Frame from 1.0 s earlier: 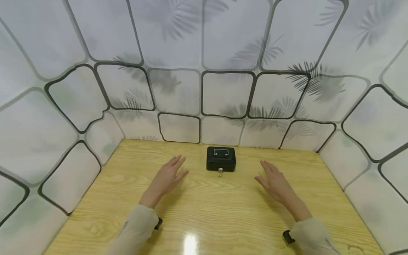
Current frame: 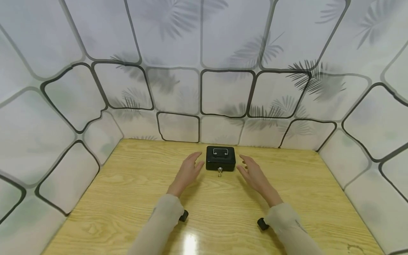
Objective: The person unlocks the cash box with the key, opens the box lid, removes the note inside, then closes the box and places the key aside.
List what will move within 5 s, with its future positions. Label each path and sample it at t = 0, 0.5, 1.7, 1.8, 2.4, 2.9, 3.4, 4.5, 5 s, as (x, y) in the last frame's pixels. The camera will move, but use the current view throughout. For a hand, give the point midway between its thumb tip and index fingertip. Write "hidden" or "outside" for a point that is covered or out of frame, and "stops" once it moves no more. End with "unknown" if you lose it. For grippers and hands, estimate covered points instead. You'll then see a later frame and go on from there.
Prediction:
black metal cash box: (221, 159) (221, 159) (220, 158) (220, 159) (219, 163) (219, 167) (218, 172) stops
left hand: (203, 156) (207, 156) (210, 157) (211, 157) (210, 161) (209, 166) (209, 170) stops
right hand: (238, 160) (234, 158) (231, 158) (231, 159) (231, 163) (231, 167) (230, 172) (231, 180) (219, 194)

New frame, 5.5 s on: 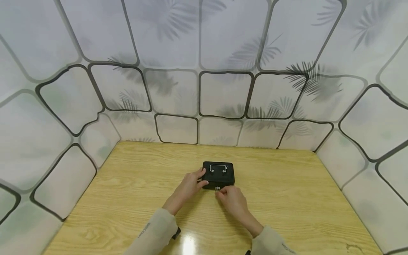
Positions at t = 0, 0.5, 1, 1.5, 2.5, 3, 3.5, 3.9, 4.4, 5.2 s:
right hand: (216, 195) (217, 197) (217, 195) (217, 196) (240, 179) (232, 176) (232, 177) (232, 177) (232, 176) (233, 161)

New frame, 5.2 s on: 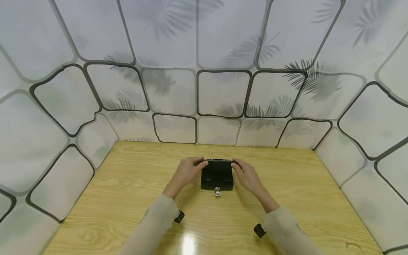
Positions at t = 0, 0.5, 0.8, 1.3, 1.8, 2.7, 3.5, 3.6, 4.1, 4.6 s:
left hand: (206, 160) (206, 152) (205, 150) (203, 152) (202, 152) (203, 160) (202, 169) stops
right hand: (232, 161) (231, 153) (231, 150) (231, 151) (232, 149) (235, 154) (229, 171) (228, 172) (227, 175) (227, 175)

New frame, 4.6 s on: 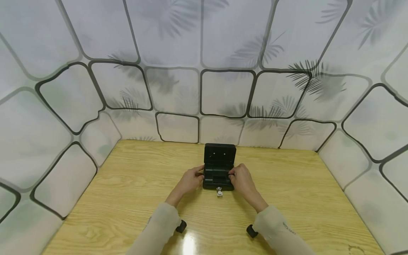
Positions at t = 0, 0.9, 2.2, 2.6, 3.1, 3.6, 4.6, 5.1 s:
black plastic coin tray: (219, 175) (219, 172) (253, 176) (261, 170) (271, 163) (272, 160) stops
right hand: (229, 175) (231, 171) (265, 178) (273, 171) (281, 164) (283, 160) (279, 160) (279, 156)

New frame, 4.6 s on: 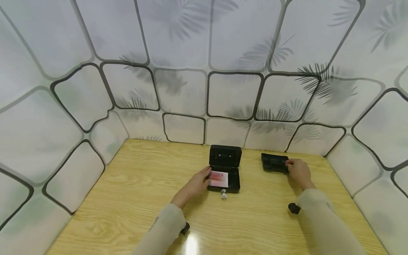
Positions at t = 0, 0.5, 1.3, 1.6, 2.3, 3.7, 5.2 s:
right hand: (286, 164) (285, 160) (270, 159) (259, 163) (232, 171) (225, 179) (226, 175)

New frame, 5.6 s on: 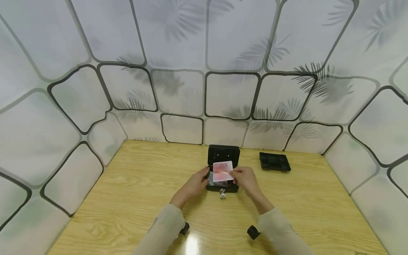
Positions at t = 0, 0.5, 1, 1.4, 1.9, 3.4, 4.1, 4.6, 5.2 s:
folded pink banknote: (223, 171) (233, 163) (258, 161) (282, 167) (276, 174) (250, 181) (249, 184) (245, 187) (245, 187)
right hand: (230, 173) (240, 166) (265, 163) (289, 170) (284, 178) (258, 184) (257, 187) (260, 179) (238, 172)

